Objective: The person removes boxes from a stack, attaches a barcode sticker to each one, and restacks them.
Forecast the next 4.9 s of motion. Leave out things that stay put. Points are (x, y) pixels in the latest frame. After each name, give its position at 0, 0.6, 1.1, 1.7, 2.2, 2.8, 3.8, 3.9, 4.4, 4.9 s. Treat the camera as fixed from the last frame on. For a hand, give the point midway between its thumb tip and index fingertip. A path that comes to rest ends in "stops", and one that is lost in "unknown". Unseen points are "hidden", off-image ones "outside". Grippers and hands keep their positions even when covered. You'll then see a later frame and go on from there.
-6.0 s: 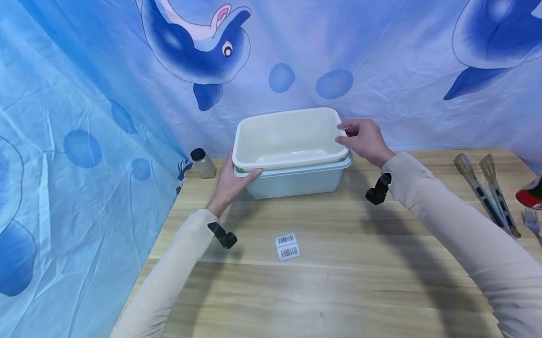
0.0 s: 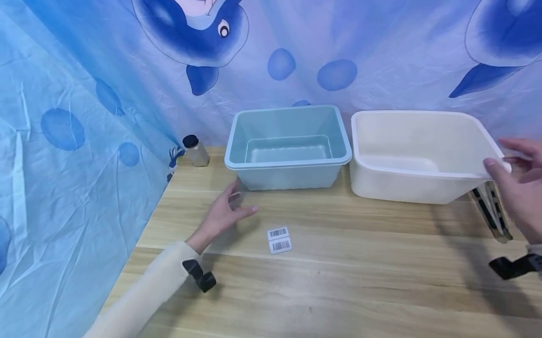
barcode sticker: (278, 233) (278, 233) (278, 233) (287, 232) (295, 223) (305, 217) (309, 233) (309, 232) (310, 235) (320, 225)
barcode sticker: (280, 245) (280, 245) (280, 245) (287, 246) (297, 238) (305, 232) (315, 245) stops
pale blue sticker backing sheet: (279, 239) (279, 239) (279, 239) (288, 239) (297, 231) (305, 225) (313, 241) (313, 241) (314, 242) (316, 235)
left hand: (242, 194) (264, 234) (270, 235) (275, 234) (284, 230) (293, 231) (306, 239) stops
right hand: (493, 148) (352, 210) (299, 232) (288, 239) (299, 231) (312, 222) (305, 235) (305, 236) (308, 237) (320, 224)

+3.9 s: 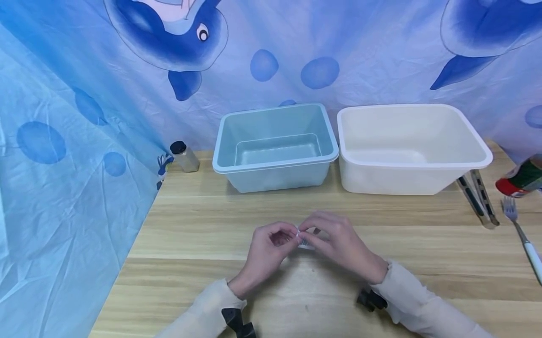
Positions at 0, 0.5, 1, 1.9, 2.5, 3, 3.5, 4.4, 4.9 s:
barcode sticker: (299, 232) (301, 235) (310, 224) (315, 218) (314, 219) (308, 221) (300, 221) (298, 213) (284, 196)
barcode sticker: (306, 246) (307, 247) (308, 244) (296, 249) (295, 244) stops
left hand: (297, 240) (299, 241) (297, 243) (286, 251) (282, 238) (300, 223) (296, 218) (285, 219) (272, 205)
right hand: (295, 236) (298, 237) (309, 223) (321, 211) (319, 213) (308, 218) (298, 223) (303, 212) (290, 202)

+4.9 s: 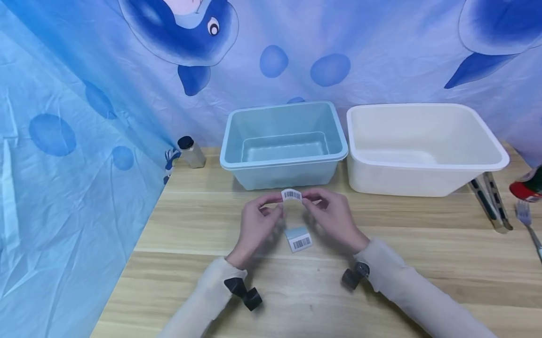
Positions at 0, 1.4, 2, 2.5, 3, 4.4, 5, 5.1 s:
barcode sticker: (291, 194) (287, 176) stops
barcode sticker: (301, 243) (301, 243) (301, 243) (301, 243) (301, 243) (309, 237) (313, 232) (313, 233)
pale blue sticker backing sheet: (298, 238) (298, 238) (298, 238) (298, 238) (298, 238) (309, 232) stops
left hand: (279, 203) (275, 186) (277, 187) (282, 186) (276, 211) (300, 238) (312, 233) (312, 234)
right hand: (297, 200) (292, 184) (290, 185) (285, 183) (301, 208) (311, 234) stops

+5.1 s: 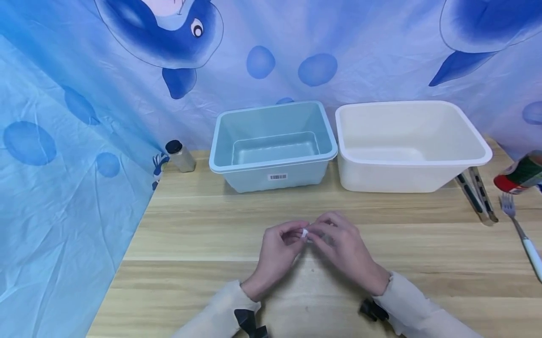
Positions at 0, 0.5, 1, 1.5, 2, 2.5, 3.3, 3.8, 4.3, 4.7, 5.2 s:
barcode sticker: (305, 234) (305, 238) (305, 239) (296, 253) (298, 257) (302, 253) (309, 246) (316, 227) (361, 214) (389, 201) (399, 184)
pale blue sticker backing sheet: (303, 237) (304, 240) (301, 242) (298, 244) (294, 244) (294, 240) stops
left hand: (304, 235) (305, 239) (302, 235) (293, 238) (285, 238) (281, 237) (302, 248) (303, 230) (344, 223) (374, 215) (390, 202)
right hand: (304, 237) (303, 241) (303, 245) (298, 259) (298, 265) (305, 258) (312, 247) (326, 229) (370, 217) (399, 210) (404, 195)

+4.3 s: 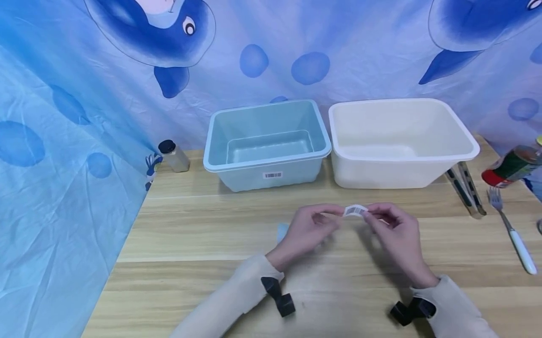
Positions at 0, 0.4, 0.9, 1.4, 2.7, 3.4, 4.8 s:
barcode sticker: (355, 210) (382, 197) (391, 180) (392, 178) hidden (391, 177) (391, 177)
left hand: (338, 219) (368, 211) (382, 198) (381, 195) (384, 191) (369, 196) (213, 147)
right hand: (364, 213) (391, 205) (396, 191) (400, 187) (388, 184) (386, 195) (461, 135)

